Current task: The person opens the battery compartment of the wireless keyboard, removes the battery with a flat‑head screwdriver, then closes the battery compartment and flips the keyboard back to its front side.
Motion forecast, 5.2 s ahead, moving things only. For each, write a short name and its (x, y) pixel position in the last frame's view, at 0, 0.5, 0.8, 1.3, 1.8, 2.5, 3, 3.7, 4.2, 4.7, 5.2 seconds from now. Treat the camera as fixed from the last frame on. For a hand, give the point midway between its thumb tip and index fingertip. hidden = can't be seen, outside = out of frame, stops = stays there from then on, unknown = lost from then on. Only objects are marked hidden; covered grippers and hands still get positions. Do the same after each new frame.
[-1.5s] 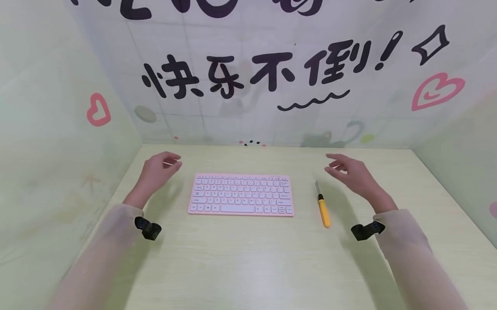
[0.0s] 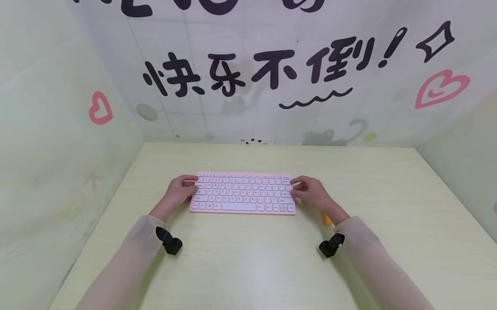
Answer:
pink wireless keyboard: (243, 192) (243, 193) (243, 193) (243, 190) (245, 185) (247, 185) (246, 184) (246, 174) (243, 169) (239, 164) (234, 161)
left hand: (197, 183) (197, 183) (197, 183) (196, 180) (196, 175) (198, 172) (198, 170) (196, 158) (193, 147) (193, 137) (193, 132)
right hand: (292, 189) (292, 187) (292, 187) (293, 185) (295, 181) (297, 178) (297, 177) (296, 168) (289, 170) (283, 173) (267, 176)

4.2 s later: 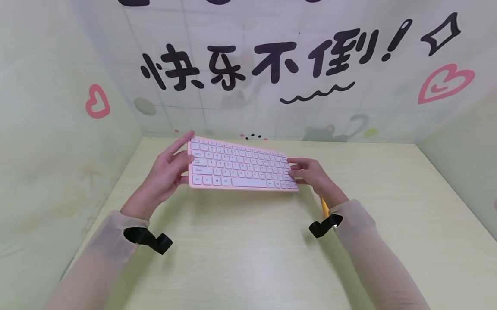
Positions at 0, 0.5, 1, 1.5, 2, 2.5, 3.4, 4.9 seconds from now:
pink wireless keyboard: (242, 165) (239, 160) (234, 157) (231, 155) (228, 148) (230, 143) (244, 147) (260, 151)
left hand: (192, 143) (191, 132) (192, 127) (194, 124) (201, 116) (213, 109) (248, 93) (274, 122)
right hand: (289, 166) (284, 169) (267, 173) (250, 181) (243, 177) (245, 168) (255, 161) (274, 161)

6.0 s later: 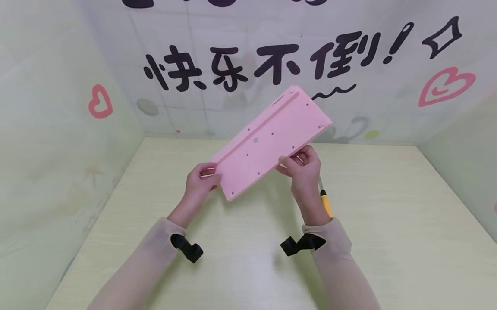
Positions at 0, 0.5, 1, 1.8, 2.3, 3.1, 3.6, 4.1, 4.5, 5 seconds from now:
pink wireless keyboard: (269, 142) (272, 139) (268, 138) (255, 153) (244, 163) (248, 177) (247, 187) (246, 191) stops
pink battery cover: (284, 96) (288, 94) (286, 91) (283, 113) (280, 131) (286, 157) (283, 170) (281, 174) stops
left hand: (220, 170) (221, 170) (216, 169) (200, 173) (193, 172) (198, 173) (198, 180) (198, 184) stops
right hand: (288, 153) (290, 150) (287, 148) (307, 142) (304, 151) (302, 179) (298, 192) stops

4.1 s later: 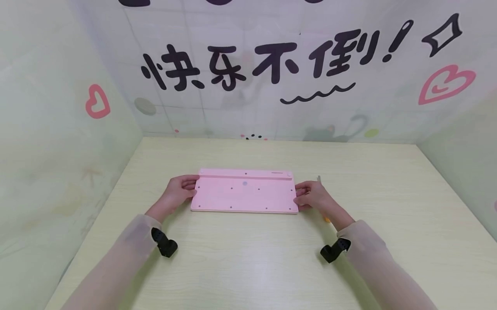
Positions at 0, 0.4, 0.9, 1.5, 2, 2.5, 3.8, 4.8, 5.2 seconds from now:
left hand: (197, 184) (198, 186) (199, 187) (216, 170) (250, 171) (268, 173) (279, 176) stops

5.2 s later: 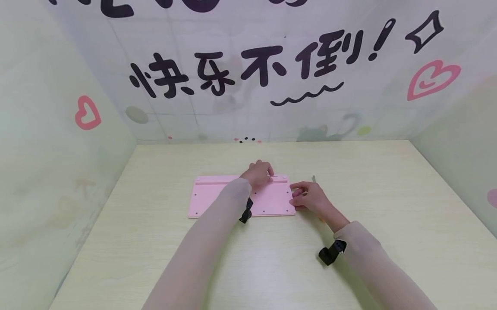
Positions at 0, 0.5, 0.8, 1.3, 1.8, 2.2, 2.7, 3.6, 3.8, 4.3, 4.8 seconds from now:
pink battery cover: (277, 177) (277, 178) (276, 177) (276, 177) (274, 177) (272, 172) (262, 171) stops
left hand: (274, 179) (274, 178) (274, 178) (272, 177) (271, 175) (268, 171) (259, 169) (256, 168) (256, 168) (256, 168) (258, 173)

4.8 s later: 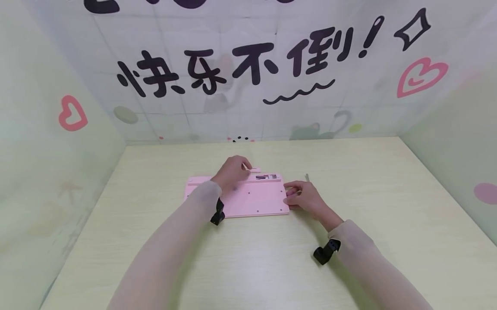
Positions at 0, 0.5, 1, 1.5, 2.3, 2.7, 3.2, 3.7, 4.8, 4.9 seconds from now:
yellow-handled flat-head screwdriver: (313, 201) (313, 201) (313, 201) (313, 201) (313, 201) (313, 201) (313, 199) (313, 199) (310, 182) (309, 180)
right hand: (285, 194) (286, 194) (286, 193) (299, 180) (319, 188) (316, 195) (313, 196) (313, 199) (310, 180) (309, 179)

